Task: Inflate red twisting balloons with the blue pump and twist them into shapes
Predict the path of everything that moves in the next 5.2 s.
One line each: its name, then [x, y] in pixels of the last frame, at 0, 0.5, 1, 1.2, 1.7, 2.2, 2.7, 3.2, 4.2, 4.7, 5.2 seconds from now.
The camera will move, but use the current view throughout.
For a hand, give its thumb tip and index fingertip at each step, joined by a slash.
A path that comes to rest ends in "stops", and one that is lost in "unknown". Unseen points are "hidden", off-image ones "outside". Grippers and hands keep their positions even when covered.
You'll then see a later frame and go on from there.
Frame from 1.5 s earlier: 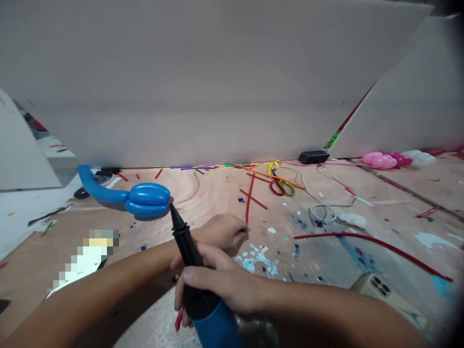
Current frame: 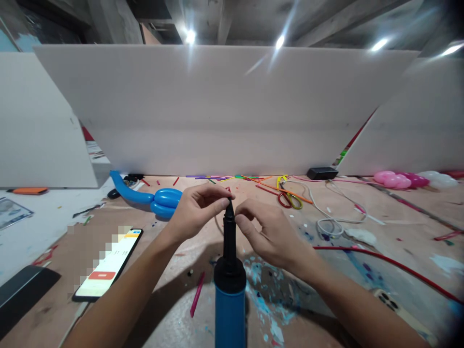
blue hand pump with black nozzle: [231, 290] [235, 305] [235, 302] [235, 303] [235, 303] [232, 311] [235, 313] [235, 316] [229, 315] [232, 317] [234, 321]
red twisting balloon: [228, 193] [244, 204] [242, 204] [242, 203] [241, 204] [237, 205] [242, 210] [246, 212] [245, 217] [245, 222] [245, 221]
left hand: [232, 200]/[231, 196] [243, 218]/[245, 207] [242, 217]/[241, 209] [242, 214]/[241, 210] [238, 210]/[239, 209] [233, 214]/[237, 213] [237, 219]/[243, 219] [237, 222]/[248, 223] [233, 224]/[241, 227] [231, 233]/[234, 237] [231, 234]/[237, 233]
right hand: [235, 217]/[236, 222] [253, 212]/[249, 209] [250, 210]/[247, 210] [250, 210]/[248, 210] [248, 211]/[249, 214] [242, 221]/[245, 221] [252, 229]/[261, 231] [253, 222]/[249, 220] [249, 226]/[248, 229] [248, 229]/[253, 241] [247, 232]/[241, 236]

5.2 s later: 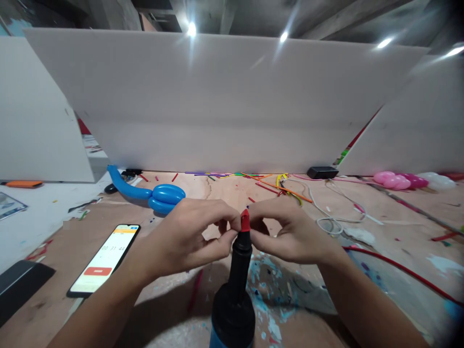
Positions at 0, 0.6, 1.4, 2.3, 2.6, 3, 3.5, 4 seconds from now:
red twisting balloon: [245, 219] [258, 174] [249, 180] [242, 192] [239, 194] [234, 201] [241, 195] [242, 194]
right hand: [247, 231]/[241, 235] [251, 222]/[252, 201] [253, 224]/[247, 225] [257, 228]/[250, 231] [254, 232]/[247, 236] [254, 237]/[243, 240] [257, 233]/[249, 237] [257, 233]/[249, 237]

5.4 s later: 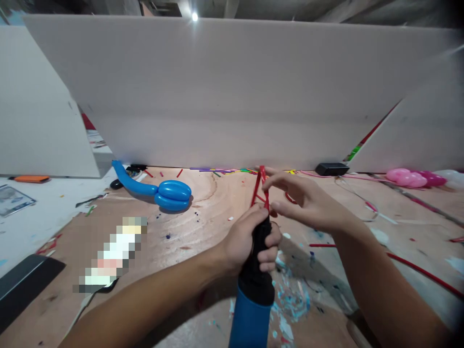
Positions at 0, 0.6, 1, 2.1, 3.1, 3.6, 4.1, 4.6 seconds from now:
blue hand pump with black nozzle: [254, 300] [244, 218] [242, 223] [239, 235] [242, 217] [245, 218] [235, 231] [242, 227]
red twisting balloon: [262, 179] [222, 172] [221, 175] hidden [213, 133] [201, 125] [184, 117] [188, 116]
left hand: [271, 207]/[274, 224] [236, 169]/[237, 171] [235, 176]/[238, 180] unknown
right hand: [270, 205]/[263, 193] [244, 199]/[234, 219] [242, 205]/[231, 219] [242, 217]/[229, 236] [246, 197]/[232, 220] [244, 192]/[231, 218] [238, 211]/[226, 240] [247, 201]/[230, 229]

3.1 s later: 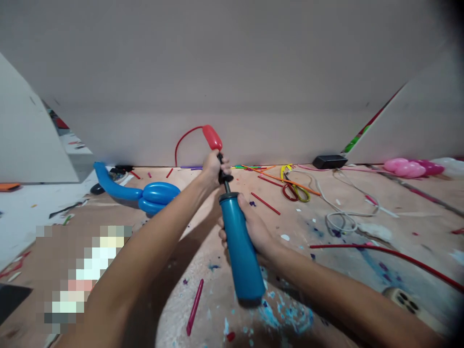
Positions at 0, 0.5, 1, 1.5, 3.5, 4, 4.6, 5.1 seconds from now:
blue hand pump with black nozzle: [234, 222] [238, 226] [226, 244] [235, 236] [230, 226] [219, 231] [228, 223] [258, 212]
red twisting balloon: [199, 129] [182, 119] [162, 110] [166, 109] [149, 130] [127, 123] [125, 116] [153, 20]
left hand: [219, 153]/[220, 156] [220, 150]/[224, 156] [204, 140]/[207, 143] [218, 141]/[219, 145] [218, 154]/[215, 158] [205, 164]/[205, 169] [203, 168]/[207, 171] [204, 181]/[201, 188]
right hand: [238, 200]/[223, 228] [236, 195]/[221, 227] [229, 219]/[216, 253] [239, 206]/[220, 241] [234, 203]/[217, 232] [218, 207]/[210, 229] [221, 205]/[215, 202] [245, 204]/[247, 189]

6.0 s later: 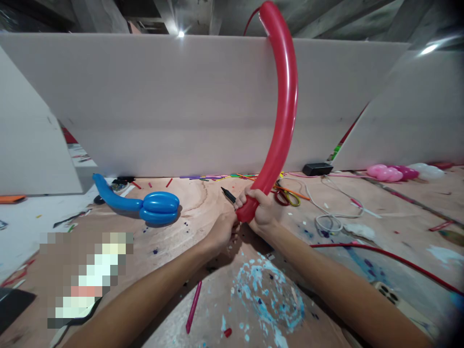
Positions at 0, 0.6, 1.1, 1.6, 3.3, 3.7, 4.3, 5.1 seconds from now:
red twisting balloon: [287, 102] [286, 102] [283, 103] [278, 103] [256, 105] [177, 111] [173, 184] [173, 183]
left hand: [240, 216]/[234, 224] [242, 219]/[234, 227] [242, 222]/[235, 230] [242, 225]/[234, 232] [244, 229]/[250, 230] [247, 244]/[247, 208] [226, 211]/[228, 219] [225, 219]/[231, 209]
right hand: [247, 192]/[250, 195] [250, 193]/[251, 198] [249, 194]/[251, 199] [248, 194]/[249, 199] [233, 204]/[234, 216] [222, 219]/[221, 218] [237, 206]/[239, 211] [231, 210]/[227, 211]

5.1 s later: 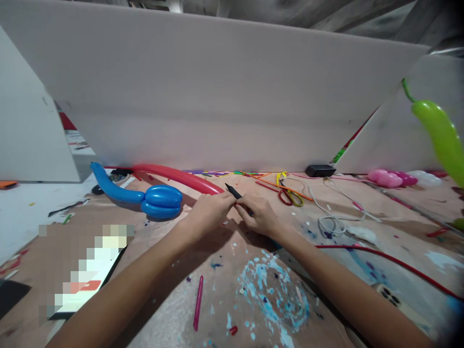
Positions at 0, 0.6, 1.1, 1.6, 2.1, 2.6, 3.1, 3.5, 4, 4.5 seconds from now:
blue hand pump with black nozzle: [252, 217] [252, 217] [252, 217] [252, 217] [259, 218] [255, 252] [256, 259] [257, 273] [254, 300] [258, 347]
red twisting balloon: [178, 176] [181, 181] [180, 179] [184, 181] [181, 184] [189, 182] [176, 184] [216, 188] [220, 193] [223, 204]
left hand: [231, 216]/[238, 206] [229, 220]/[234, 212] [227, 224]/[234, 207] [226, 224]/[232, 208] [219, 211]/[221, 201] [209, 193]/[214, 194] [212, 194]/[216, 195] [214, 191]/[219, 190] [217, 195]/[224, 193] [217, 207]/[226, 205]
right hand: [238, 207]/[234, 207] [237, 210]/[239, 216] [232, 210]/[233, 217] [232, 211]/[232, 217] [246, 215]/[243, 201] [240, 244]/[232, 233] [240, 250]/[232, 238] [229, 235]/[230, 239] [229, 253]/[228, 253] [227, 257]/[221, 267]

